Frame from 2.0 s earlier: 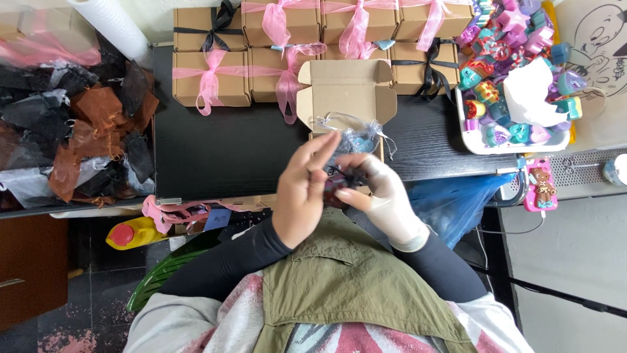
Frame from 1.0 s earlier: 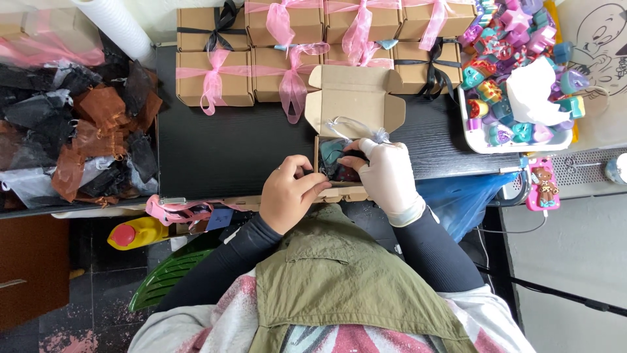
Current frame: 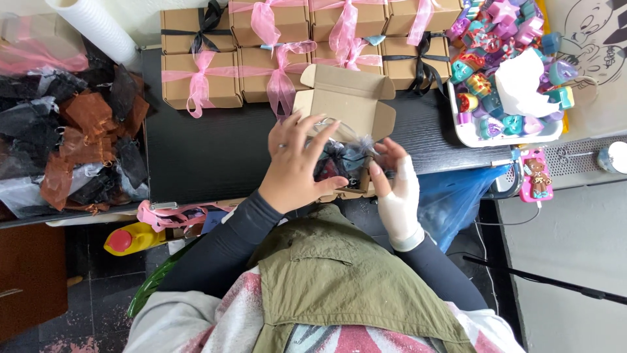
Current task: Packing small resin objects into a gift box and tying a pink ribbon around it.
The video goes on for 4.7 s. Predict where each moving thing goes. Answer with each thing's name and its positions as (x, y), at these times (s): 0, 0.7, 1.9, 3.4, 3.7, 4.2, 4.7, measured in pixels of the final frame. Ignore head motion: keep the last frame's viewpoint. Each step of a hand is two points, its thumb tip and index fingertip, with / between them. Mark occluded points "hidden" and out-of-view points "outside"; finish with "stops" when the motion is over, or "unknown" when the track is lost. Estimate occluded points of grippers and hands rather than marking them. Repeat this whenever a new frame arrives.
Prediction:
brown cardboard gift box: (341, 157) (339, 150) (342, 173) (337, 197) (349, 193) (339, 184) (330, 189)
black organza pouch of resin pieces: (343, 165) (346, 156) (337, 176) hidden hidden hidden hidden
left hand: (348, 180)/(331, 122) (349, 175)/(340, 133) (321, 200)/(294, 134) (314, 197)/(307, 158) (333, 224)/(323, 180) (324, 210)/(275, 137) (313, 210)/(279, 135)
right hand: (372, 166)/(386, 140) (351, 198)/(359, 177) (433, 197)/(386, 140) (363, 249)/(378, 158) (377, 217)/(378, 171) (363, 192)/(412, 130) (365, 203)/(387, 134)

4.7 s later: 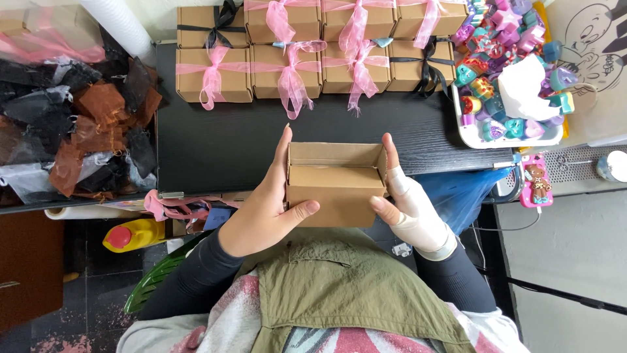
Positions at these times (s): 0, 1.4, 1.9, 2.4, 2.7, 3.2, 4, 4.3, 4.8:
brown cardboard gift box: (335, 186) (335, 134) stops
length of pink ribbon: (171, 208) (171, 208) (156, 213) (156, 210) (156, 209) (150, 217) (351, 213) (369, 212) (313, 189)
left hand: (318, 206)/(287, 131) (268, 191)/(260, 159) (165, 210)/(133, 212) (148, 206)/(142, 211) (137, 184)/(129, 200) (203, 263)/(196, 258) (321, 236)/(313, 232) (273, 224)/(273, 215) (227, 188)/(234, 198)
right hand: (369, 201)/(393, 135) (340, 150)/(347, 135) (343, 140)/(346, 131) (345, 140)/(348, 133) (344, 139)/(348, 132) (347, 146)/(355, 130) (394, 170)/(390, 152) (475, 187)/(483, 168) (403, 191)/(397, 153)

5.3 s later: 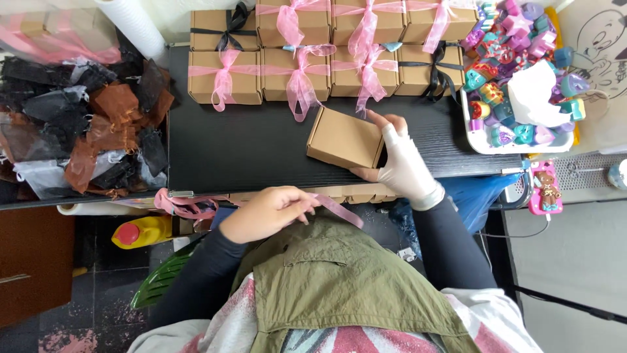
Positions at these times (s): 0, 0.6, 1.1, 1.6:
brown cardboard gift box: (346, 139) (341, 157) (322, 179) (314, 211)
length of pink ribbon: (335, 208) (323, 204) (313, 238) (371, 216)
left hand: (308, 204)/(317, 206) (308, 166)/(334, 172) (299, 174)/(312, 157) (292, 196)/(311, 165)
right hand: (354, 176)/(367, 114) (337, 191)/(387, 145) (390, 223)/(410, 156) (365, 188)/(367, 206)

